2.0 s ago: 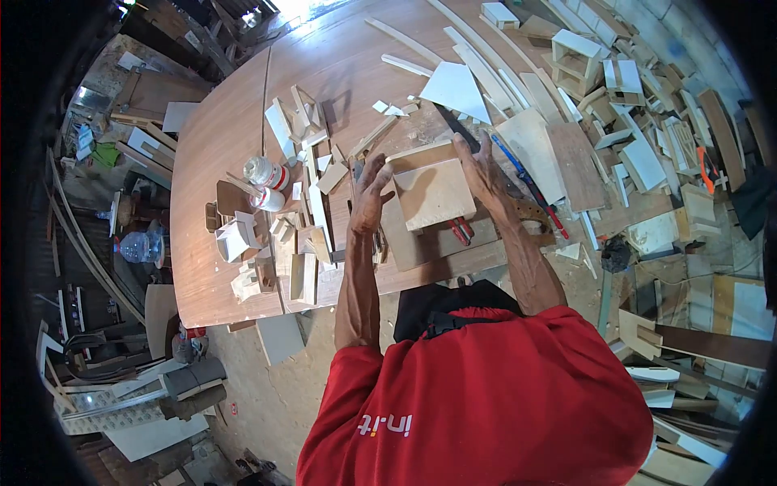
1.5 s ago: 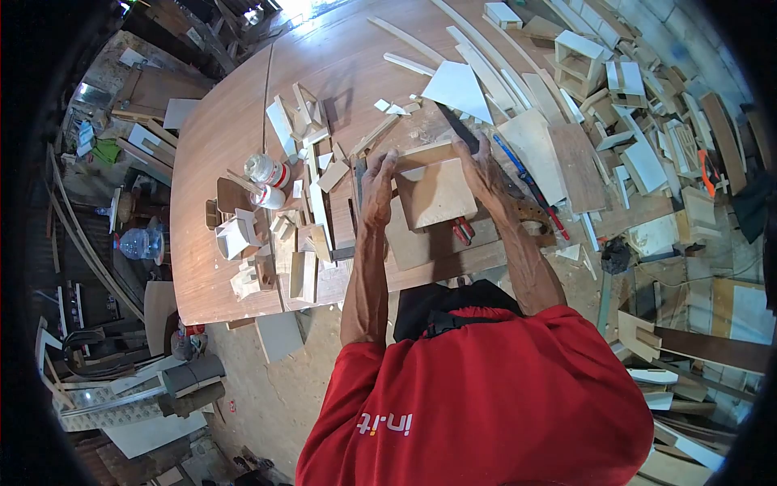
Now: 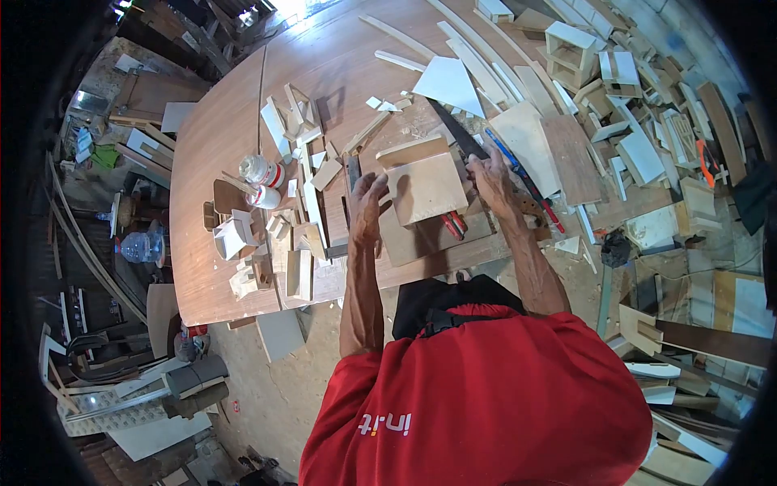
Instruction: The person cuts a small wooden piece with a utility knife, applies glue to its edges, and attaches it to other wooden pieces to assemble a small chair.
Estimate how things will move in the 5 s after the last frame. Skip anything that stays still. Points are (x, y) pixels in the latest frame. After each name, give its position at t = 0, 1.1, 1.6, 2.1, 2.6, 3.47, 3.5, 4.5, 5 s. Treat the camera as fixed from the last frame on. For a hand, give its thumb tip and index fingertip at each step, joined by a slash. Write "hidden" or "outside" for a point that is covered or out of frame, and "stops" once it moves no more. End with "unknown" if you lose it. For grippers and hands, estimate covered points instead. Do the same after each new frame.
wide plywood miniature chair: (424, 181) (423, 180) (424, 180) (423, 180) (423, 176) (367, 107) (367, 108) (358, 80) (357, 76)
left hand: (381, 177)/(376, 173) (396, 194)/(400, 190) (396, 193)/(401, 191) (396, 192)/(403, 187) (401, 190)/(406, 184) (345, 126)/(350, 118) (343, 125)/(350, 115) (339, 98)/(344, 90) (338, 95)/(344, 86)
right hand: (471, 156)/(484, 146) (461, 181)/(472, 160) (460, 185)/(470, 162) (456, 184)/(465, 160) (458, 181)/(466, 159) (440, 133)/(448, 124) (441, 137)/(448, 129) (446, 164)/(446, 161) (442, 164)/(442, 162)

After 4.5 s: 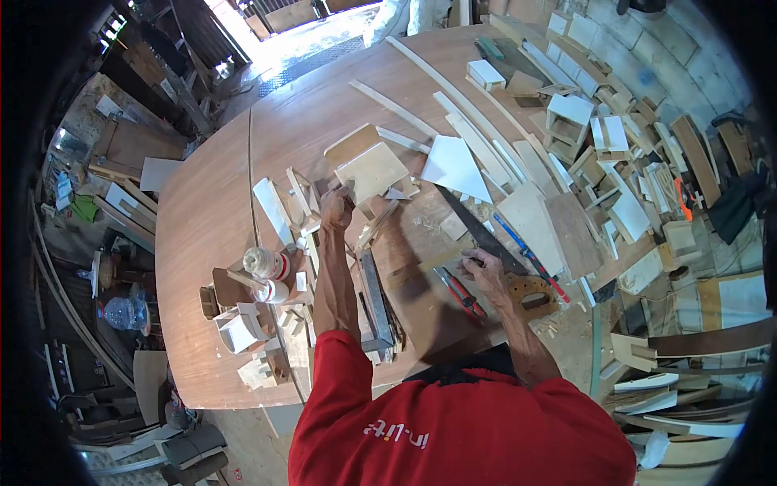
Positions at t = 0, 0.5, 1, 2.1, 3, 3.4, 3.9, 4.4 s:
left hand: (346, 186)/(351, 176) (344, 181)/(348, 170) (347, 174)/(351, 168) (341, 184)/(340, 182) (457, 266)/(451, 245) (490, 300)/(483, 266) (510, 310)/(498, 265) (474, 261)/(457, 233)
right hand: (466, 259)/(463, 253) (462, 260)/(459, 255) (463, 260)/(461, 256) (467, 259)/(463, 254) (471, 255)/(456, 250) (490, 264)/(470, 269) (509, 256)/(491, 268) (500, 242)/(494, 247)

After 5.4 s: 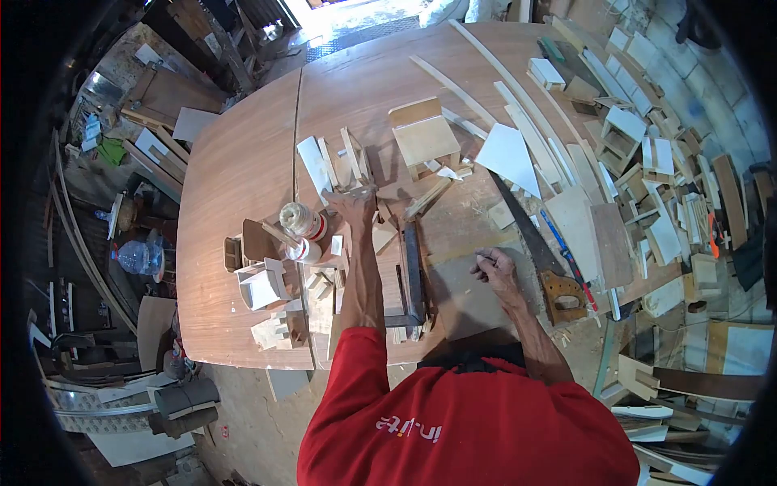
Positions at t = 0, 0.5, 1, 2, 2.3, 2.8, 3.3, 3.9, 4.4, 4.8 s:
narrow wooden chair frame with two legs: (345, 163) (345, 163) (343, 162) (480, 247) (495, 257) (496, 262) stops
red utility knife: (484, 261) (483, 260) (492, 263) (556, 251) (559, 242) (556, 248) stops
short wooden strip: hidden hidden hidden hidden hidden hidden (390, 339) (384, 348) (485, 299) (490, 296)
left hand: (374, 186)/(330, 187) (373, 177)/(321, 184) (367, 176)/(320, 188) (488, 284)/(446, 260) (499, 289)/(460, 270) (503, 297)/(462, 280) (404, 345)/(384, 337) (385, 357)/(379, 353) (483, 310)/(479, 301) (485, 304)/(481, 294)
right hand: (480, 256)/(475, 254) (475, 258)/(471, 258) (484, 261)/(481, 259) (551, 262)/(563, 257) (558, 257)/(572, 247) (516, 299)/(523, 275) (513, 301)/(516, 282) stops

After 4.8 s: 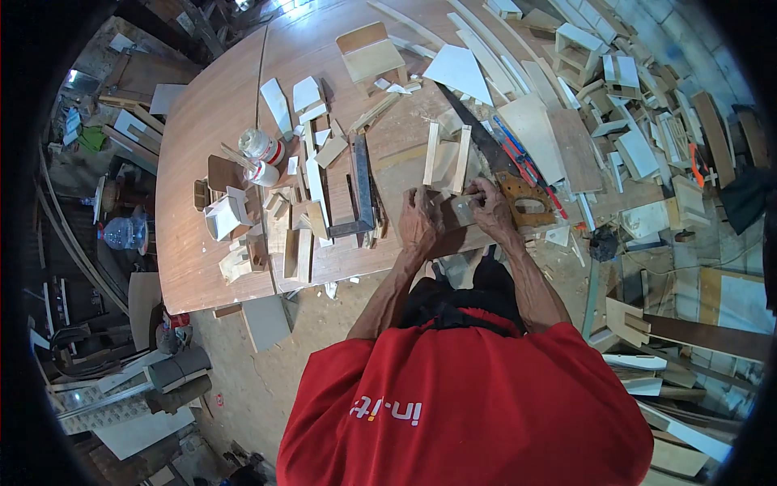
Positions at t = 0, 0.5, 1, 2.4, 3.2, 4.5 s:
left hand: (436, 204)/(430, 193) (436, 205)/(435, 191) (438, 202)/(437, 189) (429, 202)/(430, 178) (426, 195)/(420, 172) (342, 316)/(373, 271)
right hand: (473, 200)/(472, 182) (472, 200)/(471, 183) (472, 200)/(472, 183) (457, 199)/(469, 183) (462, 201)/(472, 181) (464, 201)/(473, 180)

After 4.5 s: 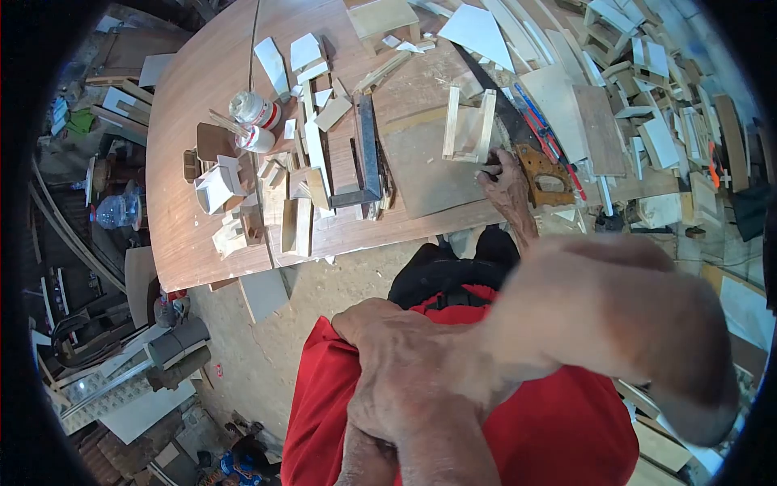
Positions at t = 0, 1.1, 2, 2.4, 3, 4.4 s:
short wooden strip: hidden hidden (358, 215) (358, 215) (353, 217) (462, 158)
left hand: (374, 367)/(425, 320) (463, 175)/(464, 162) (360, 224)/(348, 219) (356, 223)/(348, 219) (353, 224)/(345, 226) (460, 178)/(459, 152)

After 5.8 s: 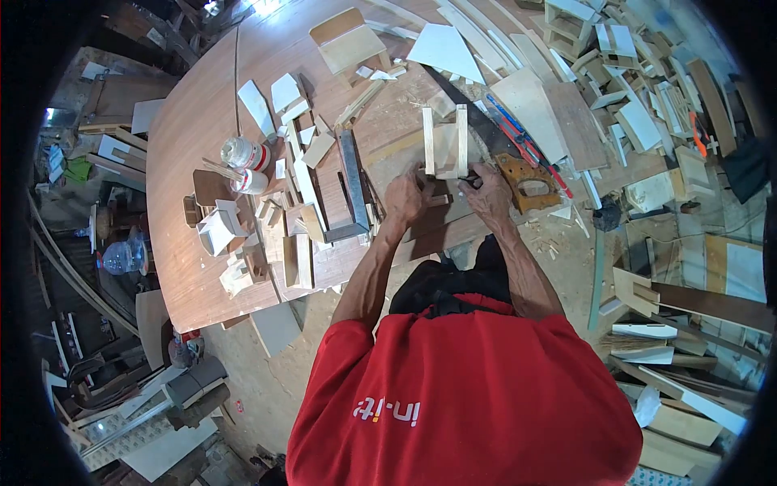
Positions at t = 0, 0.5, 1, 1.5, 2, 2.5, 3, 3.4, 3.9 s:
dark pencil: (470, 181) (471, 180) (471, 181) (471, 180) (471, 181) (471, 181) (459, 189) (453, 192) (461, 194)
left hand: (432, 186)/(423, 166) (437, 183)/(431, 167) (437, 184)/(439, 169) (436, 183)/(438, 170) stops
right hand: (462, 185)/(468, 169) (461, 185)/(468, 168) (461, 184)/(468, 168) (461, 185)/(468, 168) (462, 187)/(468, 169) (462, 186)/(469, 168) (462, 197)/(456, 176) (456, 196)/(453, 188) (457, 199)/(460, 185)

